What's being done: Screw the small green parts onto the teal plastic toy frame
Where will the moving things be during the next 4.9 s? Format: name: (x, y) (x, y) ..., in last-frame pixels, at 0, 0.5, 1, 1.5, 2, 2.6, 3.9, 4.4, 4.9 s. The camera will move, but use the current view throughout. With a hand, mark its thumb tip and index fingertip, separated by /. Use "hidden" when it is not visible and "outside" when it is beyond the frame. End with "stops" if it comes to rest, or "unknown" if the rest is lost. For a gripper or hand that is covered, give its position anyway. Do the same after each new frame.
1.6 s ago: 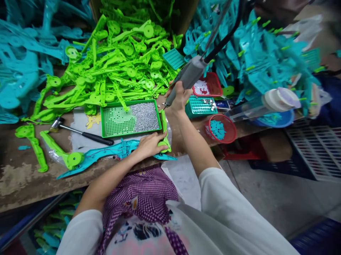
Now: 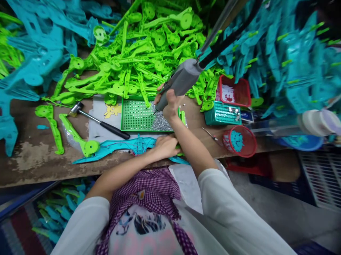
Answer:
grey electric screwdriver: (180, 82) (182, 82) (260, 128) (248, 121) (246, 119) (173, 95) (171, 107) (204, 95) (212, 93)
right hand: (168, 89)/(156, 90) (173, 89)/(158, 86) (252, 139)/(215, 121) (236, 129)/(209, 114) (235, 127)/(209, 121) (161, 110)/(149, 115) (165, 115)/(153, 113) (194, 110)/(167, 104) (190, 107)/(167, 104)

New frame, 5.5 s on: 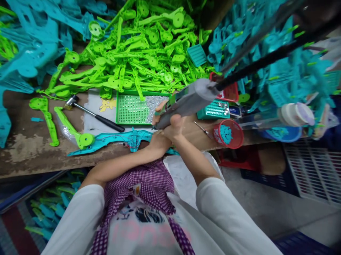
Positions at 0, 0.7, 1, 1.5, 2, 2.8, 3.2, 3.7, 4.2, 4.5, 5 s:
grey electric screwdriver: (189, 101) (189, 105) (204, 103) (230, 105) (249, 139) (238, 130) (226, 128) (231, 126) (230, 131) (227, 124) (240, 94)
teal plastic toy frame: (130, 138) (132, 141) (131, 139) (135, 139) (134, 138) (135, 137) (134, 137) (135, 137) (136, 138) (135, 138) (151, 145)
right hand: (174, 115)/(155, 110) (177, 124)/(152, 116) (189, 126)/(158, 117) (216, 128)/(175, 114) (226, 147)/(205, 133) (222, 139)/(201, 123) (208, 137)/(194, 128) (213, 135)/(194, 129) (211, 139)/(192, 134) (213, 132)/(195, 128) (237, 125)/(213, 112)

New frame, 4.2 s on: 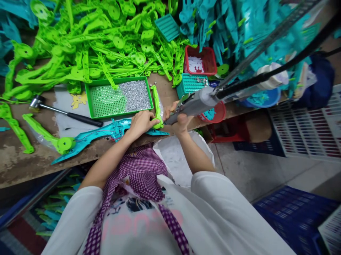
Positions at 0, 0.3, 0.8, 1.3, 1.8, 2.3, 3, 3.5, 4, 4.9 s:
grey electric screwdriver: (195, 104) (190, 97) (193, 60) (152, 57) (180, 63) (178, 93) (169, 79) (115, 49) stops
teal plastic toy frame: (112, 130) (111, 130) (124, 133) (131, 133) (127, 133) (116, 133) (114, 133) (106, 139) (98, 138) (108, 134)
left hand: (158, 121)/(155, 120) (157, 121)/(154, 120) (159, 125)/(160, 117) (155, 125)/(155, 118) (155, 125)/(153, 116) (155, 126)/(155, 120) (156, 127)/(157, 119) (94, 156)/(93, 150) (71, 154)/(72, 149) (120, 125)/(123, 125)
right hand: (180, 116)/(167, 115) (178, 108)/(167, 108) (186, 93)/(173, 86) (173, 90)/(168, 70) (185, 100)/(171, 100) (169, 105)/(161, 109) (162, 104)/(153, 100) (132, 131)/(130, 114) (110, 137)/(110, 134) (122, 147)/(118, 144)

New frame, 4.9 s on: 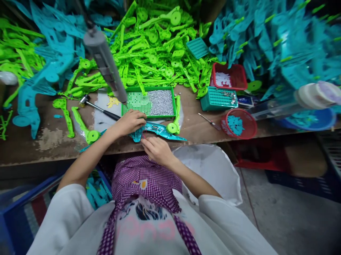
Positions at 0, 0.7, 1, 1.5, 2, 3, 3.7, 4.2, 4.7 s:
left hand: (145, 125)/(147, 126) (137, 129)/(139, 127) (136, 134)/(141, 134) (137, 130)/(139, 133) (139, 126)/(138, 127) (137, 135)/(140, 134) (137, 136)/(140, 136) (138, 134)/(139, 134) (138, 134)/(140, 133)
right hand: (144, 145)/(140, 142) (151, 120)/(144, 120) (142, 115)/(137, 116) (143, 118)/(139, 113) (130, 140)/(129, 136) (143, 124)/(138, 121) (140, 125)/(135, 124) (140, 124)/(137, 124) (140, 123)/(140, 126)

